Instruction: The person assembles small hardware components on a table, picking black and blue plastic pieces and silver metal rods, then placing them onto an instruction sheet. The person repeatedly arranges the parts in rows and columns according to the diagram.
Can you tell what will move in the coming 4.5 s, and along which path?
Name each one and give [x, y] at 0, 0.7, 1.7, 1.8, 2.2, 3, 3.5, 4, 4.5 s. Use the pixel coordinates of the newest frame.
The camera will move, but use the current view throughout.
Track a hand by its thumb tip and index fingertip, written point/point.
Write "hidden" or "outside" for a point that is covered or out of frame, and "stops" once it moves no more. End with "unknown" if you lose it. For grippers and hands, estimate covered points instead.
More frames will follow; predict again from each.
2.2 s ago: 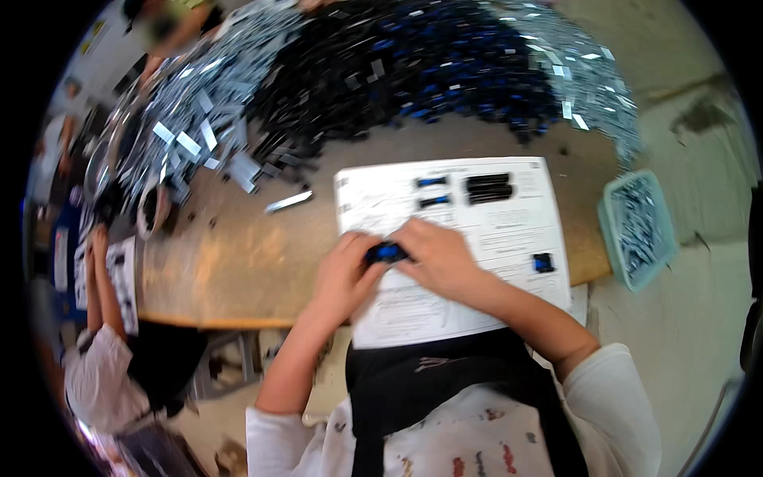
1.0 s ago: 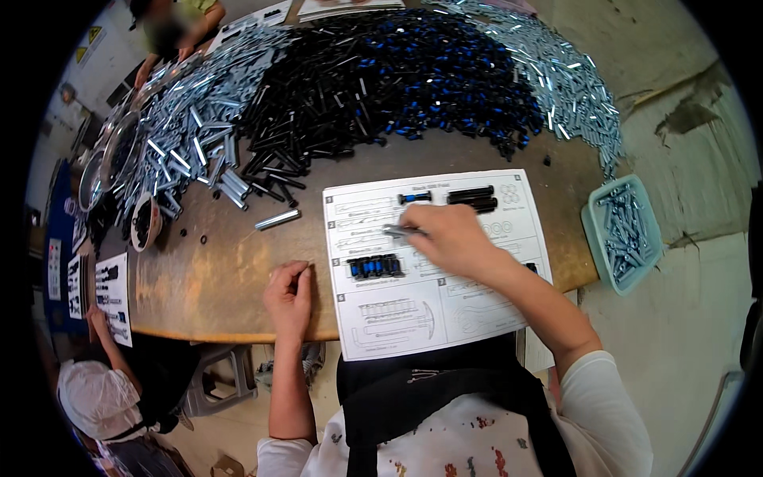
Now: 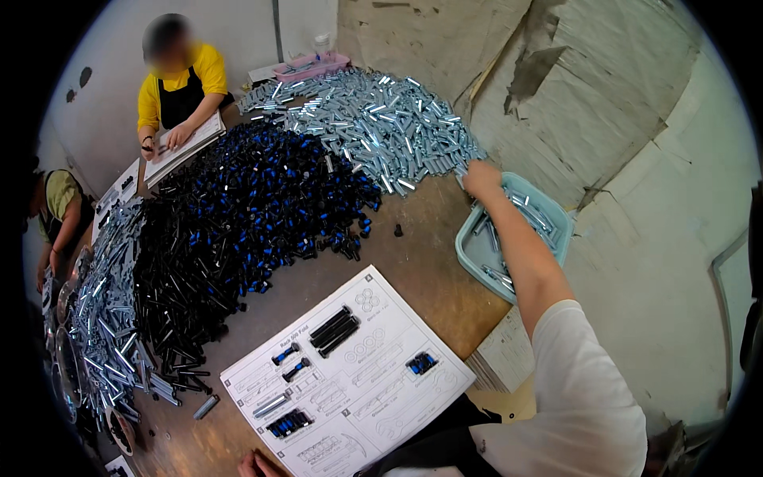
pair of silver sleeves: hidden [443, 185] [379, 220] [382, 217] [391, 219] [369, 362] [375, 368] stops
left hand: [257, 457]/[252, 455] [257, 454]/[252, 451] [258, 453]/[255, 450] [258, 453]/[255, 449] [260, 454]/[257, 451] [278, 434]/[270, 426] [372, 377]/[364, 368] [277, 416]/[270, 406] [237, 466]/[233, 467]
right hand: [462, 181]/[470, 173] [442, 197]/[451, 184] [387, 224]/[395, 216] [389, 222]/[395, 215] [400, 224]/[401, 218] [381, 354]/[376, 346] [397, 355]/[393, 345] [457, 191]/[462, 184] [463, 176]/[471, 168]

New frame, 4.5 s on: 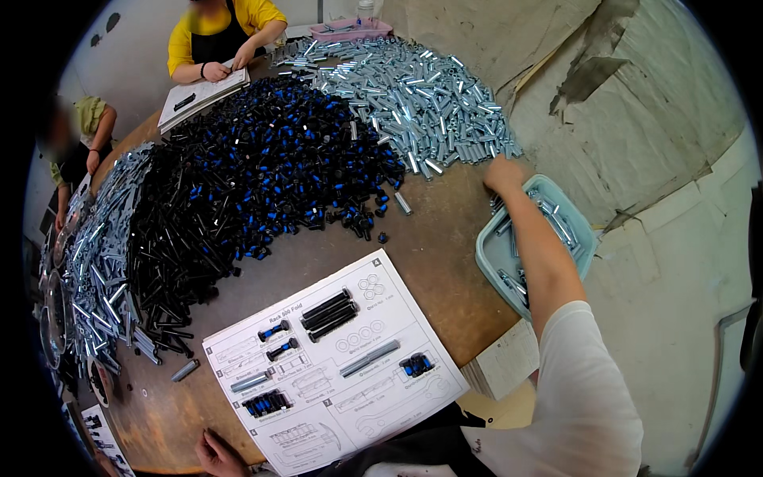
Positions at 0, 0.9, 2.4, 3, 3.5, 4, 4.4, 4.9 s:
pair of silver sleeves: hidden [365, 281] [364, 394] stops
bunch of short silver sleeves: hidden hidden [428, 257] [393, 314] [311, 374] [310, 385] stops
left hand: [210, 433]/[206, 433] [221, 433]/[218, 427] [298, 438]/[295, 431] [301, 445]/[299, 438] [288, 446]/[286, 439] [193, 393]/[193, 388] [123, 326]/[117, 327] [129, 331]/[127, 329]
right hand: [491, 169]/[500, 162] [372, 280]/[367, 259] [432, 262]/[431, 251] [399, 325]/[399, 312] [321, 376]/[318, 364] [325, 372]/[312, 364] [390, 362]/[379, 358] [389, 368]/[378, 364]

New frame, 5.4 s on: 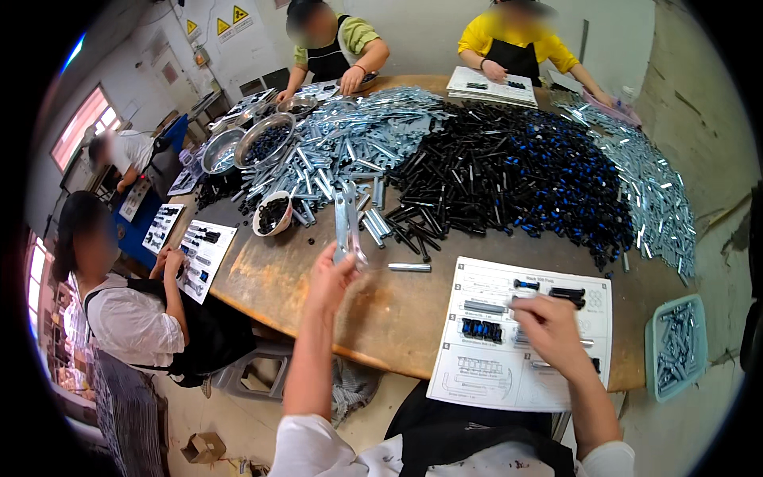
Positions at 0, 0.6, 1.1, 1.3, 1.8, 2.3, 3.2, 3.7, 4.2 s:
flat silver wrenches: [347, 227] [497, 293] [539, 349] [563, 384] [543, 387] [553, 389] [558, 391] stops
left hand: [355, 256]/[353, 241] [504, 332]/[507, 312] [546, 406]/[554, 373] [520, 413]/[529, 398] [518, 399]/[523, 372] [519, 400]/[519, 379] [526, 409]/[522, 383] [426, 378]/[422, 372] [421, 383]/[420, 381]
right hand: [518, 316]/[511, 308] [513, 306]/[505, 303] [546, 374]/[551, 346] [572, 397]/[572, 376] [574, 401]/[574, 388] [587, 401]/[589, 382] [621, 366]/[626, 348] [608, 284]/[605, 280] [612, 279]/[611, 278]

